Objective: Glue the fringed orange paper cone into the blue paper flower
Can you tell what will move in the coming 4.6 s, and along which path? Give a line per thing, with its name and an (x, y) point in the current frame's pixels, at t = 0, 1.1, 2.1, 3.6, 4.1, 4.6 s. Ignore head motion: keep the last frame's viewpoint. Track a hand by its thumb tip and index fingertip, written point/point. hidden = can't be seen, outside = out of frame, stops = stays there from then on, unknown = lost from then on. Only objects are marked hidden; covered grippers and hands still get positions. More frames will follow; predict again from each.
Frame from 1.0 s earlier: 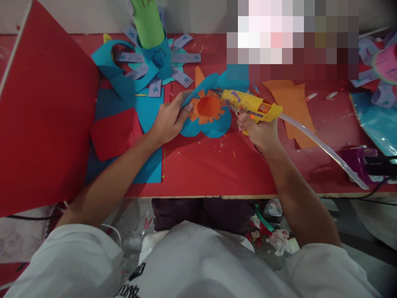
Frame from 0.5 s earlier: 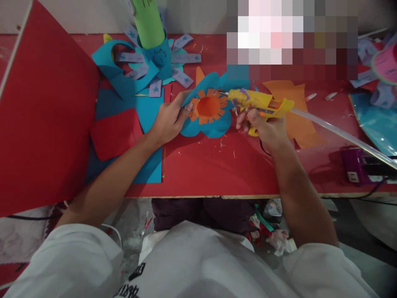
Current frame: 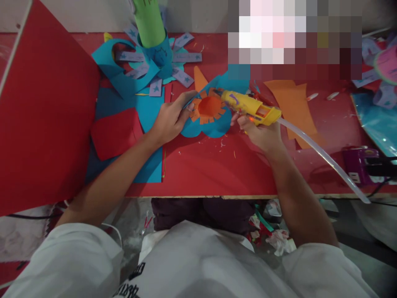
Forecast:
yellow hot glue gun: (249, 106) (246, 107) (235, 114) (234, 123) (228, 121) (228, 120)
left hand: (193, 105)/(198, 95) (192, 106)/(198, 96) (193, 104)/(193, 105) (188, 102)/(187, 108) (190, 103)/(188, 110) (191, 105)/(186, 112)
right hand: (235, 116)/(233, 119) (228, 118)/(231, 118) (220, 123)/(223, 128) (220, 132)/(225, 134) (216, 131)/(221, 133) (214, 129)/(222, 132)

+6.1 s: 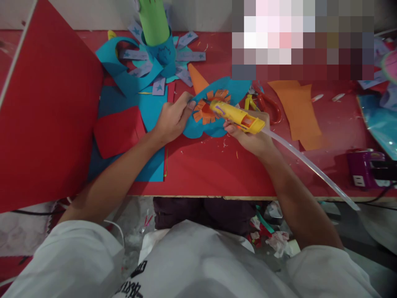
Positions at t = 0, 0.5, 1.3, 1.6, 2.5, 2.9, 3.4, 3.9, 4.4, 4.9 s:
yellow hot glue gun: (238, 116) (242, 113) (243, 111) (244, 111) (245, 109) (246, 107) (243, 110) (232, 126) (233, 125) (230, 122)
right hand: (223, 125)/(225, 128) (226, 123)/(227, 127) (229, 121)/(231, 124) (226, 123)/(233, 127) (232, 118)/(231, 128) (233, 115)/(233, 130) (230, 119)/(230, 130) (219, 140)/(238, 135) (220, 138)/(236, 134) (218, 136)/(232, 131)

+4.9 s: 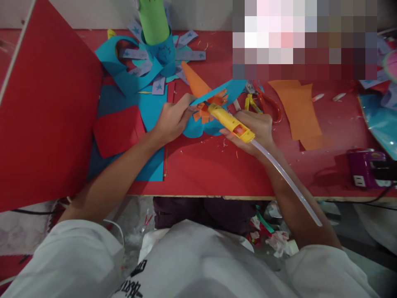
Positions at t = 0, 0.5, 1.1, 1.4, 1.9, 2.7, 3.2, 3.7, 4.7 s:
yellow hot glue gun: (230, 122) (237, 119) (243, 113) (250, 113) (241, 120) (227, 125) (230, 123) (235, 117) (244, 113)
left hand: (195, 106)/(197, 107) (194, 103)/(192, 109) (188, 95)/(186, 104) (186, 91)/(179, 105) (184, 91)/(183, 105) (188, 93)/(186, 102) (187, 92)/(184, 103) (189, 97)/(185, 105) (189, 99)/(183, 105)
right hand: (218, 135)/(232, 131) (223, 128)/(232, 129) (230, 124)/(232, 122) (236, 124)/(244, 124) (229, 132)/(246, 128) (219, 137)/(234, 132) (221, 135)/(231, 129) (224, 128)/(235, 124) (232, 121)/(233, 124)

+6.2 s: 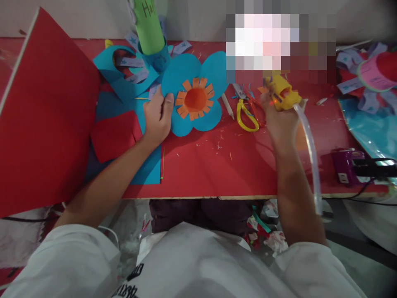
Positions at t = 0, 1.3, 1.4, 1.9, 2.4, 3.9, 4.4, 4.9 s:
yellow hot glue gun: (281, 91) (310, 108) stops
blue paper flower with fringed orange cone: (195, 98) (206, 107) (206, 107) (202, 107) (203, 97) (201, 112) stops
left hand: (173, 95)/(169, 112) (173, 89)/(183, 91) (176, 90)/(184, 87) (180, 88)/(186, 82) (221, 9)/outside (232, 55)/(211, 78) (179, 11)/(179, 30) (154, 79)/(148, 65)
right hand: (262, 98)/(268, 101) (270, 89)/(268, 83) (246, 95)/(247, 79) (236, 99)/(230, 102) (252, 90)/(257, 70) (245, 96)/(235, 99) (255, 91)/(247, 92) (246, 102)/(233, 104)

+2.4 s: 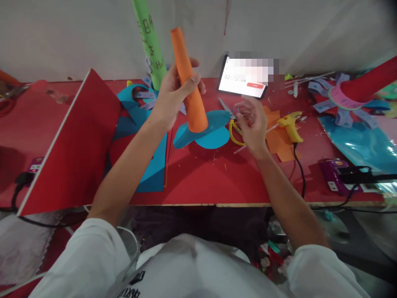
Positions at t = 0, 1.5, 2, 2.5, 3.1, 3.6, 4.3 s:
blue paper flower with fringed orange cone: (198, 120) (199, 130) stops
left hand: (203, 74)/(199, 68) (216, 93)/(205, 106) (180, 70)/(180, 79) (163, 107)/(159, 97) (157, 112)/(158, 99) (173, 107)/(176, 94) (171, 103)/(173, 96)
right hand: (237, 113)/(239, 99) (233, 117)/(226, 120) (240, 113)/(235, 114) (235, 121)/(225, 123) (233, 124)/(224, 126) (237, 121)/(227, 123) (233, 125)/(224, 126)

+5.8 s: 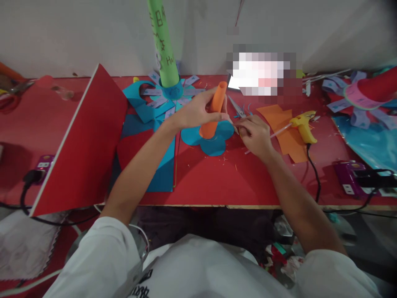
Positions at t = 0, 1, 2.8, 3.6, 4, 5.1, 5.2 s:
blue paper flower with fringed orange cone: (207, 123) (203, 113) (203, 102) stops
right hand: (241, 128)/(231, 128) (241, 126)/(231, 129) (220, 136)/(214, 134) (229, 129)/(222, 130) stops

